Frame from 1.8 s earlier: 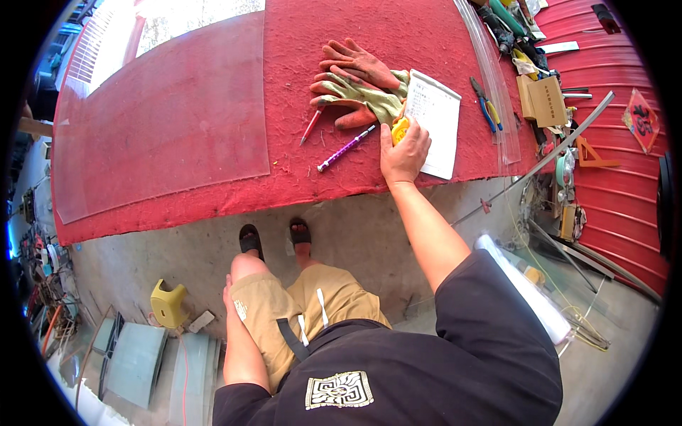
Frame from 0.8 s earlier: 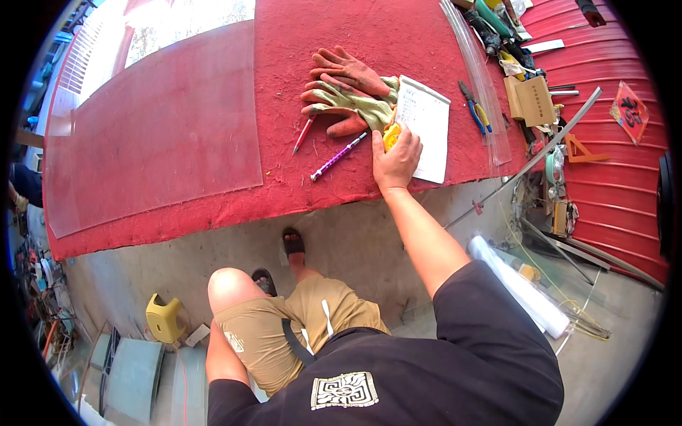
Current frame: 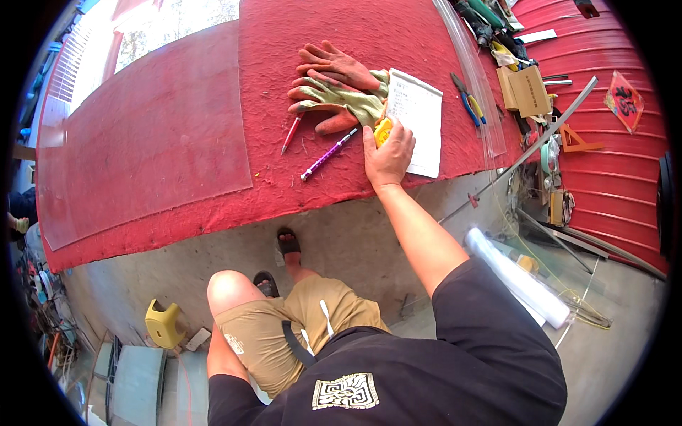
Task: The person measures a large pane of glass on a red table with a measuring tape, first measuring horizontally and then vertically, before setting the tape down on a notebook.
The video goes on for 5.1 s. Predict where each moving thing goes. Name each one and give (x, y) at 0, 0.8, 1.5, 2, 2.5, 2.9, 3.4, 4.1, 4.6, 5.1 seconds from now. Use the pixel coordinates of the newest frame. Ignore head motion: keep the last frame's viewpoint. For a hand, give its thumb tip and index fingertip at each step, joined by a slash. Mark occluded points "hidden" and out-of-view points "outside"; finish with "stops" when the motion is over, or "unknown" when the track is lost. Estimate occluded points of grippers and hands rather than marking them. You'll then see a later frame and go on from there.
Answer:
yellow tape measure: (383, 131) (383, 131) (382, 131) (384, 130) (386, 131) (385, 132) (386, 123) (165, 267) (342, 188) (210, 135)
left hand: (219, 289)/(230, 286) (219, 289)/(230, 287) (220, 290)/(230, 287) (223, 295)/(233, 291) (231, 292)/(241, 289) (227, 292)/(237, 289) (211, 285)/(212, 274) (144, 280)/(141, 274) (55, 247)/(57, 248) (96, 225)/(82, 232)
right hand: (367, 129)/(393, 118) (367, 129)/(393, 118) (367, 129)/(392, 118) (368, 129)/(390, 118) (374, 127)/(396, 117) (374, 127)/(395, 117) (364, 119)/(387, 110) (160, 278)/(166, 255) (324, 188)/(342, 189) (193, 141)/(218, 135)

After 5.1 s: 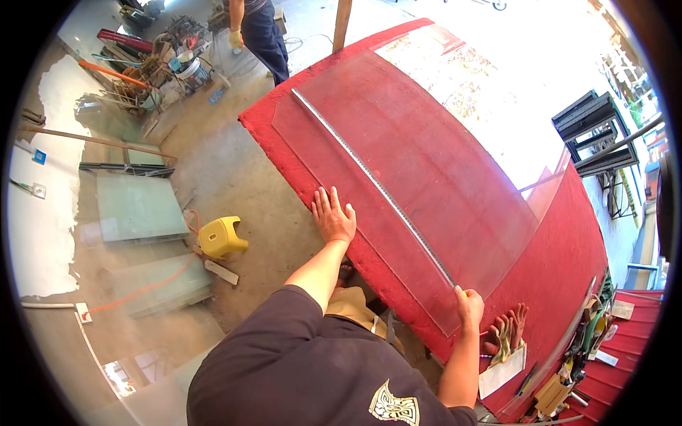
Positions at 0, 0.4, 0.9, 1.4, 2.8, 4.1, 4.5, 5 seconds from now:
yellow tape measure: (465, 295) (472, 290) (489, 312) stops
left hand: (348, 205)/(332, 187) (344, 205)/(331, 187) (341, 200)/(328, 184) (338, 198)/(325, 183) stops
right hand: (459, 288)/(464, 296) (468, 283)/(475, 292) (484, 305)/(493, 312) stops

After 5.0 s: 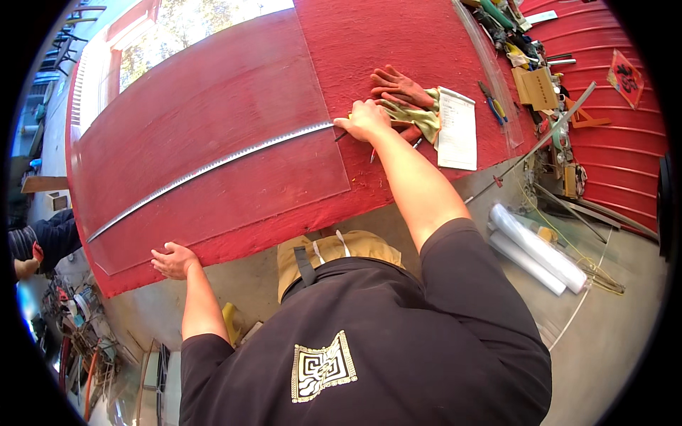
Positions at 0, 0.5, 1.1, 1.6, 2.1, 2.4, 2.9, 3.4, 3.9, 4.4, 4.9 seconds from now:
yellow tape measure: (352, 117) (351, 117) (351, 117) (351, 117) (350, 117) (350, 117) (358, 116) (362, 113) (365, 109) (372, 101) (371, 100)

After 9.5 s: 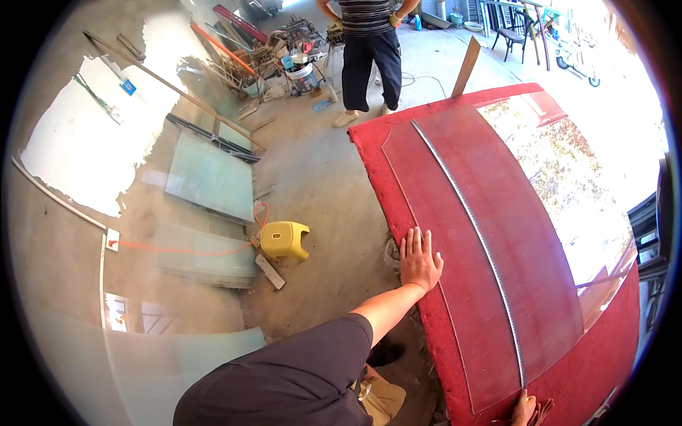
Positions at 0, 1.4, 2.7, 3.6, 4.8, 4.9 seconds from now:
yellow tape measure: (526, 399) (524, 400) (524, 399) (522, 400) outside outside
left hand: (437, 254)/(427, 231) (433, 253)/(425, 231) (433, 253)/(425, 230) (427, 251)/(423, 229) (427, 245)/(421, 226) (427, 245)/(421, 226)
right hand: (525, 391)/(524, 401) (523, 392)/(523, 403) (522, 393)/(524, 402) (520, 392)/(521, 402) (482, 410)/(472, 420) (482, 414)/(469, 422)

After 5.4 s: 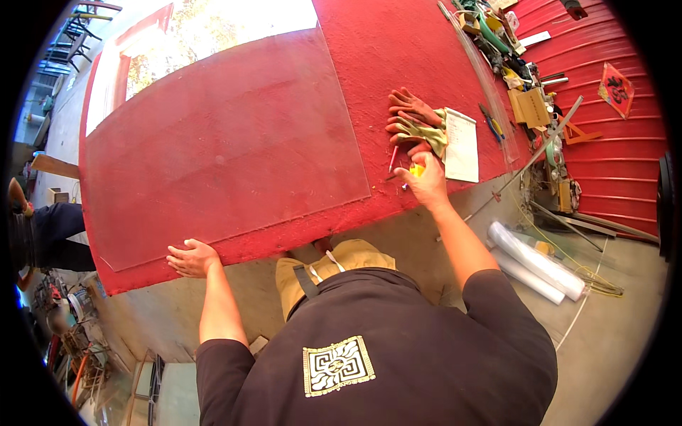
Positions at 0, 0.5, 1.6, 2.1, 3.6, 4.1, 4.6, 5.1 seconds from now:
yellow tape measure: (417, 170) (405, 173) (385, 208) hidden (402, 173) (402, 173) hidden hidden
left hand: (185, 242)/(169, 248) (185, 242)/(168, 248) (185, 241)/(169, 248) (186, 241)/(169, 247) (222, 308)/(222, 305) (193, 315)/(179, 278) (219, 342)/(195, 311) (159, 379)/(154, 366)
right hand: (397, 169)/(415, 163) (365, 194)/(410, 158) (358, 205)/(372, 211) (358, 205)/(363, 208) (287, 171)/(291, 145) (186, 313)/(182, 310) (243, 338)/(243, 336) (217, 375)/(215, 377)

